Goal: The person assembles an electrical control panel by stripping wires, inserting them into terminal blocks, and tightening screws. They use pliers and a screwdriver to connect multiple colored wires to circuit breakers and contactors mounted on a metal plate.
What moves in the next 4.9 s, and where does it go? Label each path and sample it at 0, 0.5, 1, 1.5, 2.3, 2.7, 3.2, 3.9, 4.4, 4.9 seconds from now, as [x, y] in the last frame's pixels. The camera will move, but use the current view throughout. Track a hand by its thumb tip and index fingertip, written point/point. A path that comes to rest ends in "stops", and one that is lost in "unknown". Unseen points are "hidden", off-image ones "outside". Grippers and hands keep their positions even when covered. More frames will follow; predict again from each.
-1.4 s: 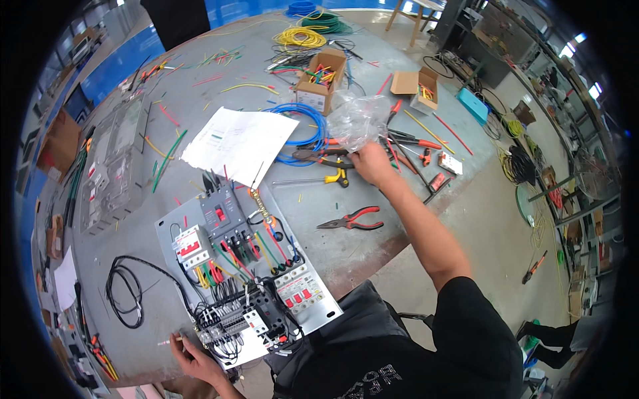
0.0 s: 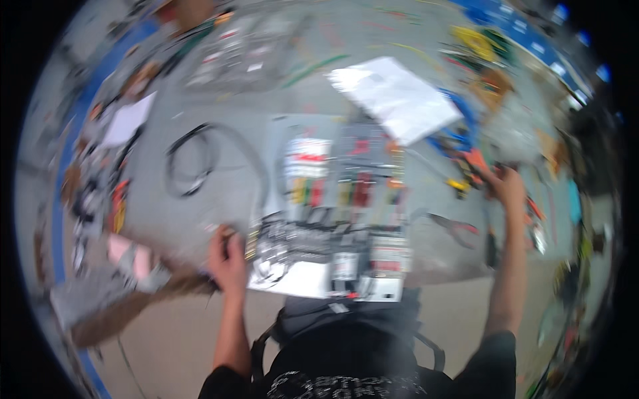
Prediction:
orange-handled wire stripper: [516, 198] [516, 198] [484, 232] [486, 242] [428, 210] [429, 209] [429, 210] [430, 203] [464, 220] [421, 215]
white patterned cigarette: [219, 229] [214, 240] [316, 389] outside stops
left hand: [234, 239]/[226, 227] [233, 266]/[217, 236] outside [401, 216]/[398, 206] [411, 203]/[415, 207] [412, 204]/[415, 209] [411, 205]/[416, 210] [413, 203]/[417, 209] [397, 203]/[398, 195] [399, 204]/[403, 204]
right hand: [485, 172]/[494, 186] [535, 171]/[533, 178] [478, 244]/[470, 244] [492, 253]/[483, 211] [433, 218]/[432, 197] [433, 218]/[432, 198] [435, 217]/[434, 200] [439, 204]/[439, 192] [449, 225]/[453, 209] [427, 225]/[429, 211]

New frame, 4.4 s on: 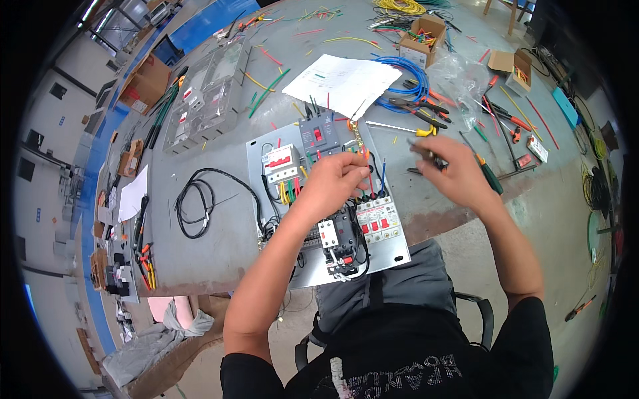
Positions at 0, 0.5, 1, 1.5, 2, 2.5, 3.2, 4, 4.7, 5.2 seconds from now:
orange-handled wire stripper: [431, 157] [392, 170] [387, 168] [388, 166] [387, 165] [386, 162] [429, 147] [392, 167] [388, 168] [377, 166]
left hand: [365, 169]/[367, 164] [365, 169]/[373, 169] [367, 173]/[376, 175] [367, 173]/[375, 175] [369, 172]/[376, 176] [369, 171]/[375, 175] [363, 165]/[370, 161] [362, 158]/[367, 159] [356, 168]/[365, 168] [358, 173]/[368, 169]
right hand: [420, 168]/[417, 152] [403, 178]/[398, 164] [401, 173]/[395, 160] [399, 171]/[394, 159] [398, 168]/[394, 159] [400, 163]/[394, 156] [415, 161]/[413, 153] [396, 176]/[399, 165] [397, 181]/[398, 166] [389, 173]/[387, 159]

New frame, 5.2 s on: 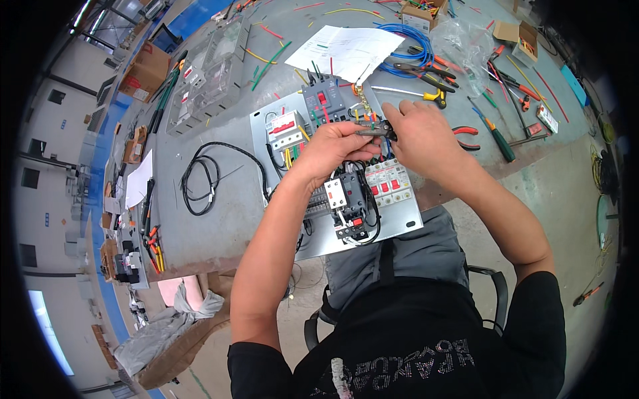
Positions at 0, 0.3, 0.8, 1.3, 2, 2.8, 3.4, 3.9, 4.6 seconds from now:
orange-handled wire stripper: [385, 130] [386, 127] [385, 128] [388, 125] [436, 67] [391, 130] [379, 132] stops
right hand: [399, 135]/[396, 120] [400, 135]/[397, 120] [399, 134]/[398, 122] [402, 130]/[400, 121] [424, 78]/[417, 70] [405, 141]/[402, 121] [394, 138]/[389, 115] [394, 135]/[392, 119] [391, 134]/[392, 120]

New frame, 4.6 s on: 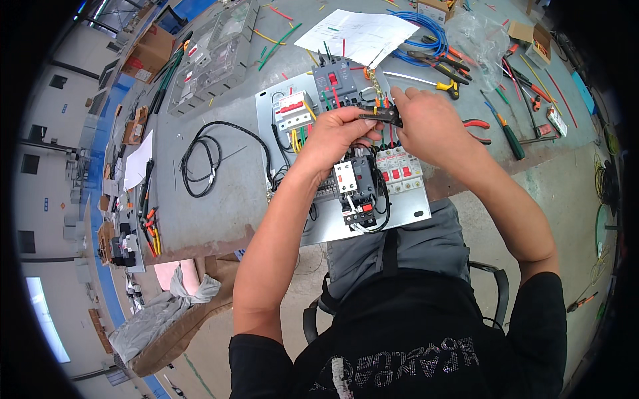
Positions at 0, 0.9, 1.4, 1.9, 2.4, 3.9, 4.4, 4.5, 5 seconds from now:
orange-handled wire stripper: [389, 117] [508, 25] [391, 100] [366, 105] [360, 106] [357, 106] [358, 104] [358, 104] [407, 11]
left hand: [372, 120]/[381, 117] [370, 115]/[378, 116] [341, 113]/[337, 103] [337, 111]/[340, 106] [344, 118]/[348, 105] [344, 116]/[349, 105] [345, 115]/[349, 105] [345, 114]/[349, 104] [338, 111]/[341, 108]
right hand: [403, 121]/[405, 107] outside [401, 112]/[392, 91] [387, 109]/[365, 87] [380, 111]/[359, 93] [379, 108]/[361, 91] [378, 104]/[360, 90] [378, 103]/[362, 91] [392, 21]/[383, 12]

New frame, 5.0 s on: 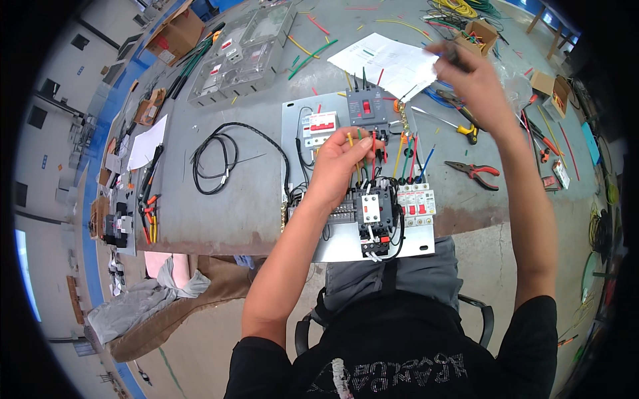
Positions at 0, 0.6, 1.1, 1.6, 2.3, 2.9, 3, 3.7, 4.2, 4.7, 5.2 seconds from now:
orange-handled wire stripper: [453, 58] [389, 143] [387, 144] [386, 144] [383, 141] [382, 137] [382, 137] [388, 144] [377, 146] stops
left hand: [368, 139]/[371, 136] [364, 148]/[369, 140] [367, 148]/[367, 143] [369, 148]/[371, 142] [369, 147]/[371, 142] [369, 146]/[372, 139] [368, 146]/[372, 137] [355, 150]/[357, 143] [358, 152]/[362, 143] stops
right hand: [438, 65]/[431, 53] [407, 141]/[393, 121] [401, 148]/[382, 121] [399, 149]/[383, 124] [401, 147]/[386, 127] [400, 141]/[383, 121] [400, 140]/[383, 121] [402, 147]/[392, 130] [395, 150]/[380, 123] [389, 145]/[384, 131] [391, 143]/[385, 131]

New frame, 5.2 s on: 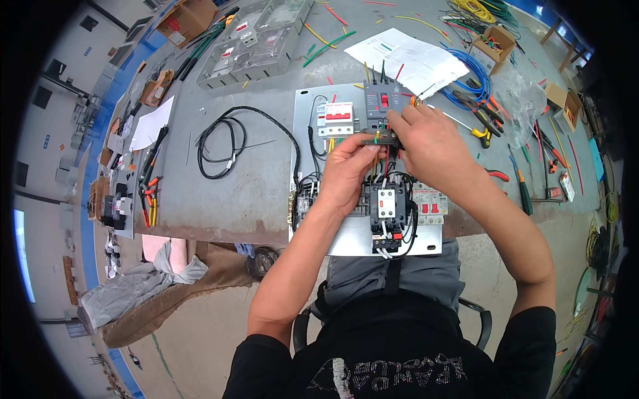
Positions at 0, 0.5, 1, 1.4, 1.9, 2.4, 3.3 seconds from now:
orange-handled wire stripper: [390, 141] [392, 140] [389, 136] [387, 134] [471, 81] [458, 112] [413, 49]
left hand: [375, 146]/[379, 139] [376, 145]/[379, 139] [374, 143]/[378, 139] [373, 141]/[376, 138] [368, 134]/[373, 131] [356, 75]/[350, 69] [372, 66]/[375, 71]
right hand: [408, 140]/[402, 127] [408, 140]/[402, 129] [406, 137]/[402, 129] [401, 130]/[397, 117] [460, 73]/[453, 71] [445, 116]/[440, 109] [415, 60]/[409, 50]

